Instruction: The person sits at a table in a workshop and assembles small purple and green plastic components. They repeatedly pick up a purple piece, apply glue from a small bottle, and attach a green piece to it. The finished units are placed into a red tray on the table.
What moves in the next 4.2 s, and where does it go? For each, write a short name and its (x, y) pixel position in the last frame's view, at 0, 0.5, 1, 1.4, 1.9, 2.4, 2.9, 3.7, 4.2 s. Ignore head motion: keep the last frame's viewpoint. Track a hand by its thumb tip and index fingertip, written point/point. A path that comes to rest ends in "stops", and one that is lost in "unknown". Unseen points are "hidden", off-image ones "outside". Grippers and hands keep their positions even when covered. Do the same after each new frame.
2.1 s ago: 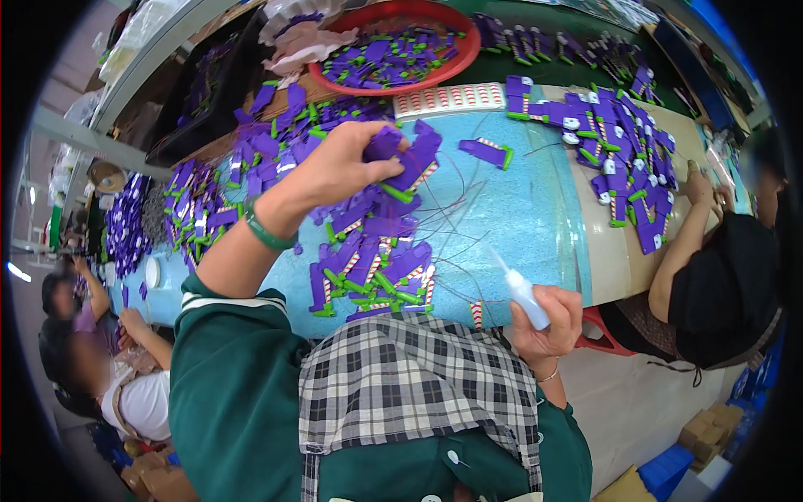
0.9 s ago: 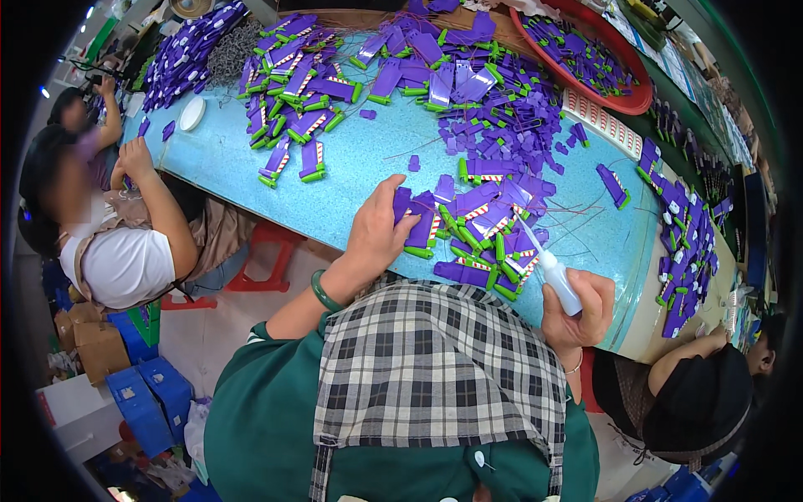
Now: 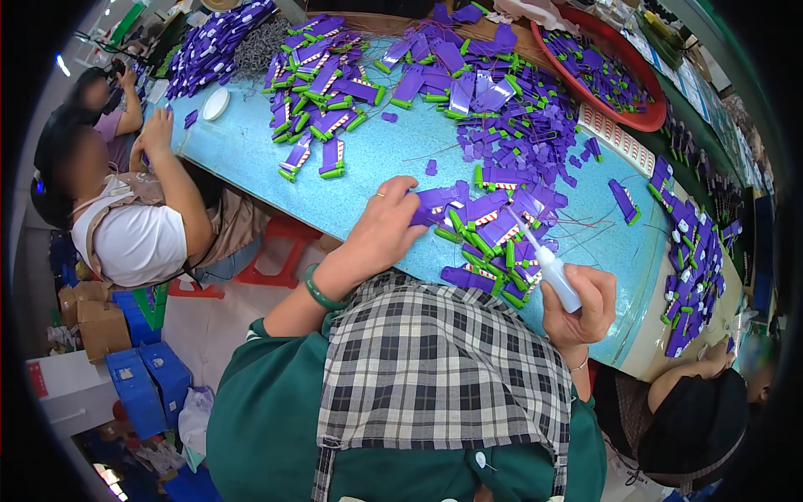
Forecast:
small white glue bottle: (558, 279) (519, 265) (522, 244) (526, 243) (520, 242) (521, 247) (523, 253) (521, 257) (520, 259)
bunch of purple and green toy wings: (424, 211) (412, 215) (455, 208) (467, 214) (465, 215) (472, 215) (456, 205) stops
left hand: (421, 223)/(415, 204) (405, 229)/(405, 205) (474, 215)/(486, 202) (484, 218)/(494, 216) (480, 224)/(491, 217) (483, 228)/(489, 192) (468, 198)/(485, 183) (481, 214)/(486, 185) (478, 212)/(491, 189)
right hand: (540, 277)/(568, 266) (505, 268)/(524, 250) (509, 249)/(527, 228) (516, 246)/(530, 227) (513, 246)/(524, 227) (512, 249)/(524, 232) (513, 254)/(529, 235) (508, 257)/(526, 238) (507, 259)/(525, 241)

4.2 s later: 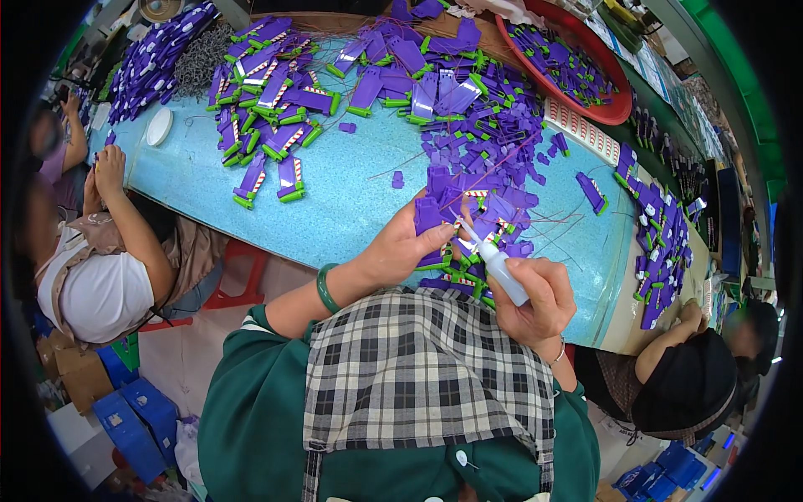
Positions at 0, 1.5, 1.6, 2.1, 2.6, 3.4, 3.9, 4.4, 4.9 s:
small white glue bottle: (503, 274) (492, 274) (496, 275) (509, 273) (530, 285) (552, 297) (542, 294) (532, 286) (528, 280)
bunch of purple and green toy wings: (435, 221) (445, 207) (435, 197) (252, 24) hidden hidden hidden hidden hidden
bunch of purple and green toy wings: hidden hidden hidden hidden hidden (444, 270) (391, 235) (367, 230) (353, 195)
left hand: (455, 227)/(464, 200) (460, 222)/(459, 197) (447, 214)/(445, 186) (248, 30)/(238, 9) (450, 205)/(453, 185) (448, 284)/(456, 266) (387, 243)/(389, 235) (370, 241)/(360, 230) (353, 217)/(345, 194)
right hand: (489, 273)/(509, 258) (482, 274)/(497, 260) (486, 277)/(502, 263) (499, 277)/(517, 264) (513, 283)/(541, 274) (533, 295)/(565, 291) (524, 291)/(555, 285) (515, 286)/(541, 278) (513, 282)/(539, 271)

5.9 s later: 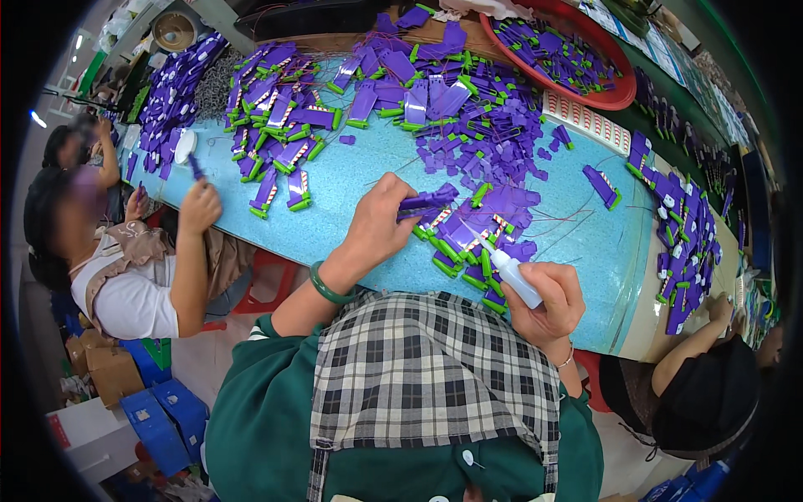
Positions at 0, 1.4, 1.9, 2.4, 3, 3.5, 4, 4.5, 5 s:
small white glue bottle: (516, 279) (520, 264) (516, 260) (513, 263) (507, 270) (503, 271) (500, 274) (496, 280) (492, 279)
bunch of purple and green toy wings: (424, 202) (444, 239) (447, 240) (455, 236) (447, 236) (449, 238) (454, 231) (441, 219) (444, 217)
left hand: (413, 216)/(410, 197) (457, 242)/(467, 220) (458, 250)/(470, 225) (460, 250)/(463, 214) (457, 242)/(469, 214) (458, 249)/(468, 213) (461, 248)/(457, 198) (450, 227)/(463, 200) (452, 233)/(457, 197)
right hand: (502, 280)/(523, 267) (508, 265)/(526, 249) (506, 262)/(520, 244) (502, 266)/(518, 248) (498, 271)/(512, 254) (496, 272)/(505, 256) (493, 277)/(502, 262) (488, 283)/(497, 267) (485, 279)/(494, 262)

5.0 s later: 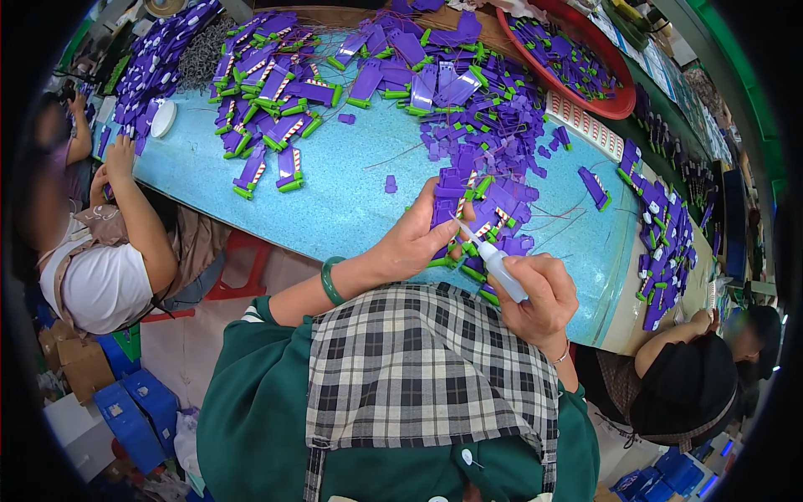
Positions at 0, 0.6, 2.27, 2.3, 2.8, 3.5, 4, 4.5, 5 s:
small white glue bottle: (502, 272) (495, 275) (556, 296) (556, 297) (551, 295) (525, 287) (516, 264) (513, 254) (518, 260)
bunch of purple and green toy wings: hidden hidden (385, 146) (402, 159) (449, 210) (420, 214) (442, 227) (445, 225) (449, 224)
left hand: (459, 224)/(463, 188) (455, 220)/(457, 182) (407, 140)/(407, 128) (408, 143)/(408, 134) (453, 224)/(447, 207) (420, 230)/(414, 203) (463, 233)/(468, 219) (465, 233)/(470, 228) (465, 234)/(473, 219)
right hand: (492, 273)/(508, 257) (485, 278)/(499, 261) (532, 293)/(567, 286) (534, 295)/(570, 288) (529, 294)/(564, 288) (508, 289)/(536, 278) (502, 265)/(527, 249) (500, 255)/(519, 236) (504, 261)/(525, 245)

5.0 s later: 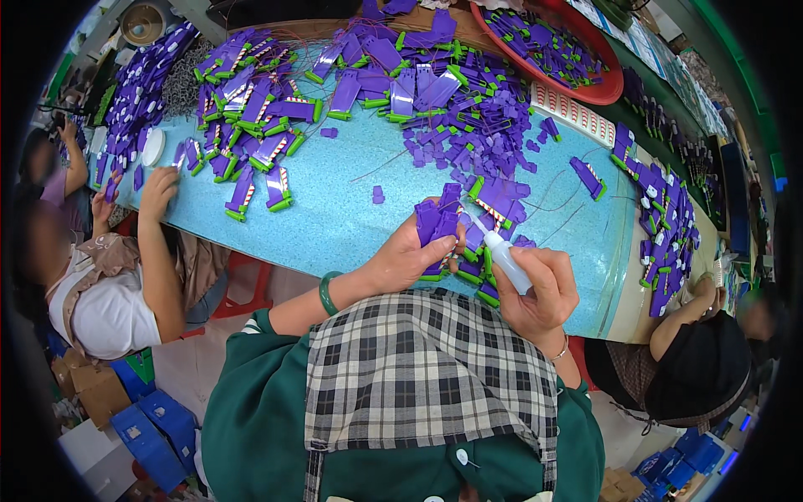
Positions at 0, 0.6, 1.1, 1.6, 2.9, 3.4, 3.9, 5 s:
small white glue bottle: (508, 262) (506, 266) (492, 270) hidden (499, 273) (495, 271) (496, 276) (566, 210)
bunch of purple and green toy wings: (438, 230) (439, 232) (438, 239) (446, 225) (433, 220) (427, 216) (430, 207) (426, 188)
left hand: (455, 239)/(463, 223) (457, 243)/(465, 230) (456, 250)/(467, 235) (462, 237)/(464, 212) (451, 225)/(458, 211) (448, 226)/(453, 197) (447, 222)/(444, 192) (443, 188)/(454, 174)
right hand: (495, 263)/(514, 248) (493, 267)/(511, 251) (484, 274)/(495, 259) unknown

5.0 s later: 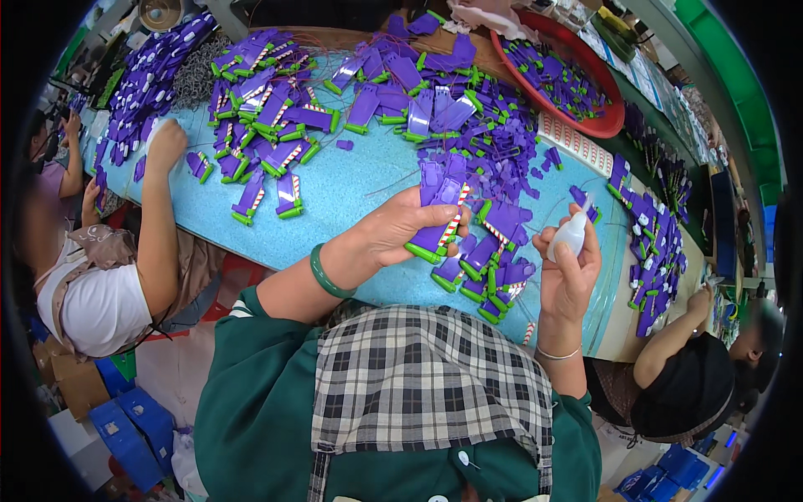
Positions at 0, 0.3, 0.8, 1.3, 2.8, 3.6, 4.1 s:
small white glue bottle: (568, 236) (566, 159) (481, 14) (514, 33) (595, 128) (613, 290) (592, 309)
bunch of purple and green toy wings: (440, 208) (432, 179) (407, 144) (403, 139) (379, 121) hidden hidden
crumpled pale pink cloth: (486, 16) (486, 16) (478, 18) (466, 20) (508, 30) stops
left hand: (458, 210)/(466, 196) (451, 178)/(457, 169) (424, 152)/(428, 143) (424, 144)/(429, 135) (401, 137)/(403, 126) (330, 70)/(333, 49) (493, 227)/(515, 213)
right hand: (560, 241)/(571, 206) (542, 155)/(549, 144) (467, 19)/(473, 11) (481, 43)/(486, 34) (578, 118)/(579, 99) (603, 285)/(619, 256) (581, 305)/(595, 277)

